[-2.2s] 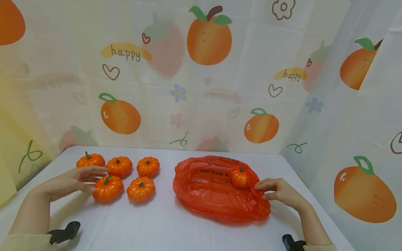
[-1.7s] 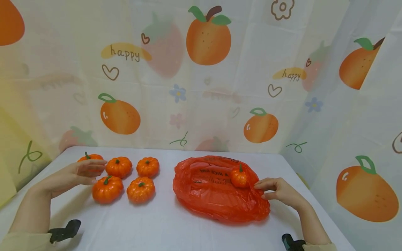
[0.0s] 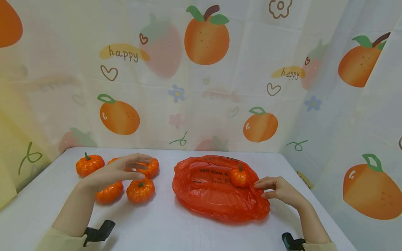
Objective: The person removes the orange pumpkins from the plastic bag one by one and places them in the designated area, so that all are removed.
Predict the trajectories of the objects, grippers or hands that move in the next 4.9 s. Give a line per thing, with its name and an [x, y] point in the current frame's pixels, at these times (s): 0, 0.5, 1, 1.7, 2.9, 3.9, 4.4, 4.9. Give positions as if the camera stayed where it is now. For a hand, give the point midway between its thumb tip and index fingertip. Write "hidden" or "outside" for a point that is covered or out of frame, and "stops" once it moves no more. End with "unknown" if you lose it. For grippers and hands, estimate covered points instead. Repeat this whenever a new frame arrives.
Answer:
left hand: [147, 168] [175, 170] [202, 171] [225, 172] [231, 172] [232, 173] stops

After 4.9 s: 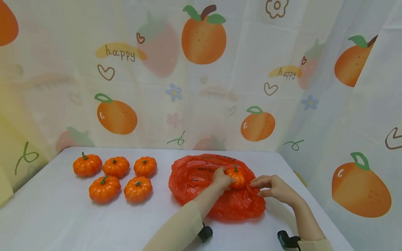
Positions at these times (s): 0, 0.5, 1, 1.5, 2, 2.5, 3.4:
small orange pumpkin: [235, 178] [232, 178] [231, 176] [225, 169] [214, 158] [200, 147] [158, 137]
left hand: [227, 174] [224, 174] [223, 172] [216, 165] [205, 155] [189, 146] [147, 137]

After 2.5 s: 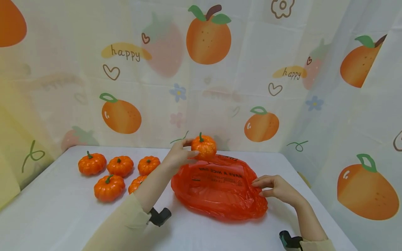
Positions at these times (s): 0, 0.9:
small orange pumpkin: [203, 147] [162, 137]
left hand: [193, 145] [152, 137]

